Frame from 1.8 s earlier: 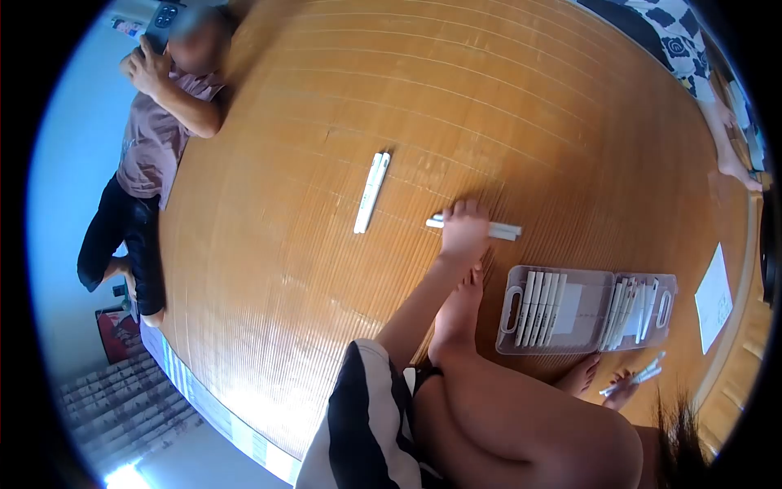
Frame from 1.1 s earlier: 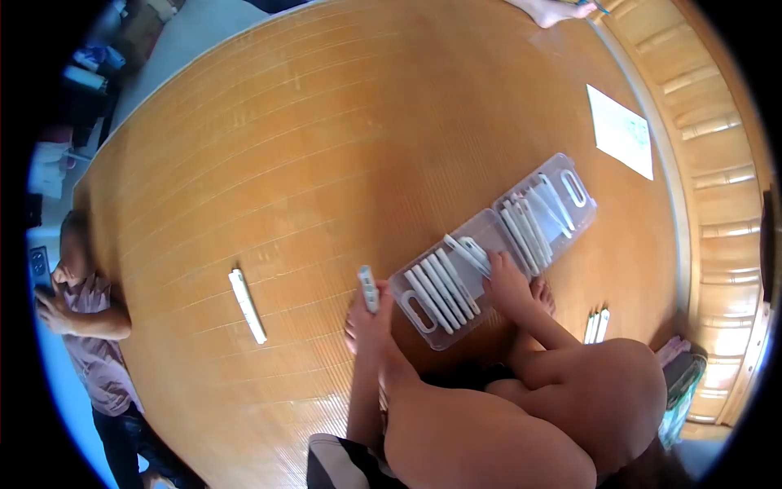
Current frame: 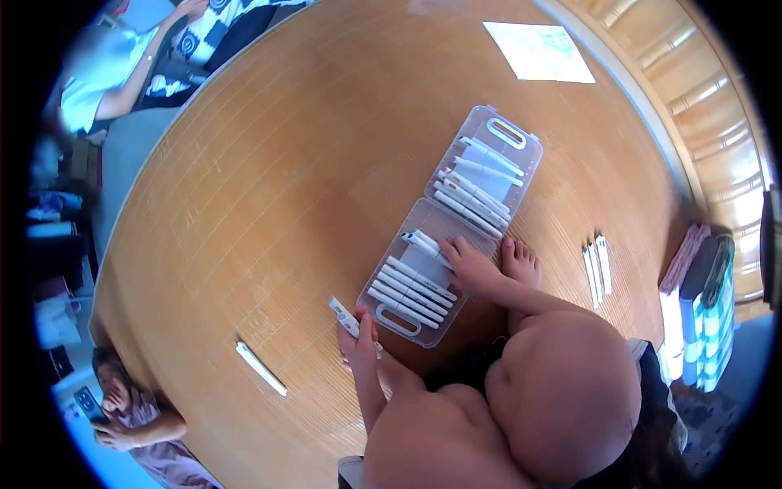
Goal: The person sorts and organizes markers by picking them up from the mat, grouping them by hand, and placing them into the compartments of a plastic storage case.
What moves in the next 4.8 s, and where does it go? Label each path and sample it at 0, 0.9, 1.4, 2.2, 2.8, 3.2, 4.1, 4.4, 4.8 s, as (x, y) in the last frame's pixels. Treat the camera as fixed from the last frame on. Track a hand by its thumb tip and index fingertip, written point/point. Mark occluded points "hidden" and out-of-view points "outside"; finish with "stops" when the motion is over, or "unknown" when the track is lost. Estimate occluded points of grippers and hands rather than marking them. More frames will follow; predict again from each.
bunch of white markers: (349, 322) (380, 308) (383, 305) (305, 321) (266, 347) (350, 313) (291, 330) (341, 351) (359, 365)
bunch of white markers with blue ends: (429, 248) (426, 261) (420, 265) (431, 256) (434, 263) stops
bunch of white markers with green ends: (596, 269) (596, 269) (596, 269) (596, 269) (596, 269) (596, 269) (591, 257) (620, 223) (441, 239)
pair of white markers: (262, 368) (262, 368) (262, 368) (262, 368) (254, 343) (347, 296) (251, 334) (270, 348) (270, 348)
left hand: (366, 314)/(362, 309) (393, 301)/(389, 295) (389, 293)/(386, 287) (307, 319)/(305, 332) (278, 358)/(261, 362) (342, 325)/(330, 314) (305, 301)/(286, 295) (341, 340)/(324, 330) (358, 349)/(356, 348)
right hand: (452, 270)/(443, 243) (443, 280)/(439, 253) (441, 282)/(444, 263) (447, 273)/(443, 251) (436, 258)/(430, 231) (463, 259)/(460, 235) (590, 271)/(597, 260) (582, 225)/(588, 213) (447, 252)/(453, 234)

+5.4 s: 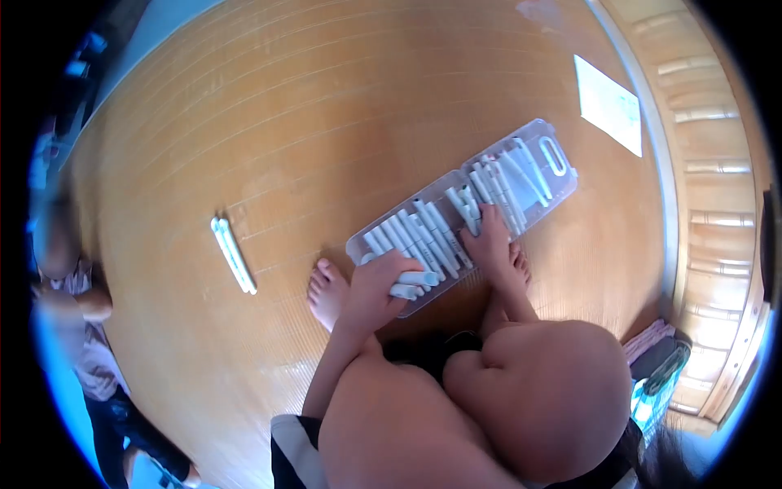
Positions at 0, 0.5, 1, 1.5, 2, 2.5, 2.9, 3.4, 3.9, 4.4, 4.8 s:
bunch of white markers: (403, 280) (453, 214) (435, 223) (484, 234) hidden hidden hidden hidden hidden hidden hidden
bunch of white markers with green ends: (467, 210) (509, 226) (471, 239) (498, 229) (503, 235) (489, 226) (477, 232) (549, 247) (577, 263) (577, 261) (575, 270)
left hand: (418, 285)/(419, 268) (472, 211)/(474, 221) (453, 223)/(469, 226) (451, 225)/(474, 224) unknown
right hand: (466, 227)/(479, 208) (490, 241)/(502, 219) (463, 260)/(472, 225) (479, 250)/(484, 230) (488, 247)/(493, 233) (478, 242)/(485, 224) (470, 255)/(474, 233) (531, 257)/(539, 249) (521, 264)/(536, 254) (511, 259)/(518, 248) (493, 248)/(501, 231)

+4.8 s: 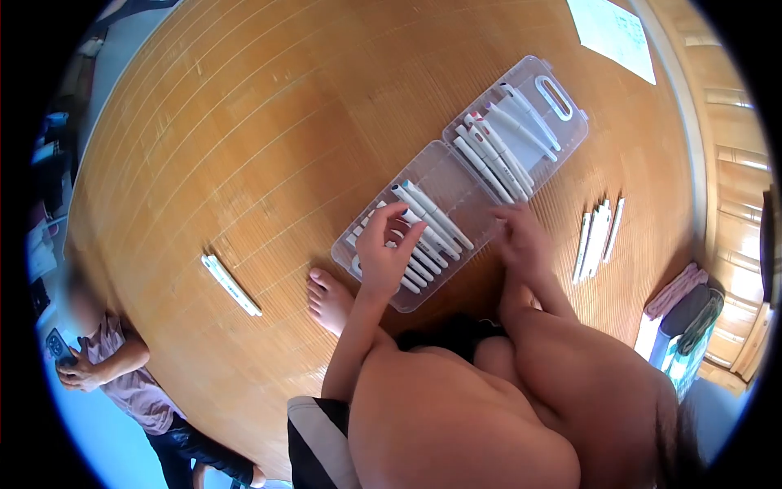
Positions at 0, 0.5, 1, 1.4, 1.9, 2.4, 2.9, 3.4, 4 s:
white marker with dark blue end: (426, 219) (450, 208) (448, 210) (437, 231) (435, 239) (436, 235) (439, 247) (422, 237) (421, 223)
left hand: (421, 225)/(405, 208) (402, 204)/(391, 185) (399, 217)/(394, 205) (388, 209)/(385, 198) (389, 209)/(385, 197) (397, 215)/(395, 197) (395, 209)/(385, 198) (394, 211)/(379, 193) (403, 210)/(397, 194)
right hand: (493, 231)/(501, 210) (447, 228)/(447, 209) (445, 232)/(444, 215) (425, 240)/(430, 225) (425, 247)/(424, 232) (425, 247)/(423, 226) (433, 241)/(420, 227) (432, 239)/(425, 215) (429, 232)/(426, 215)

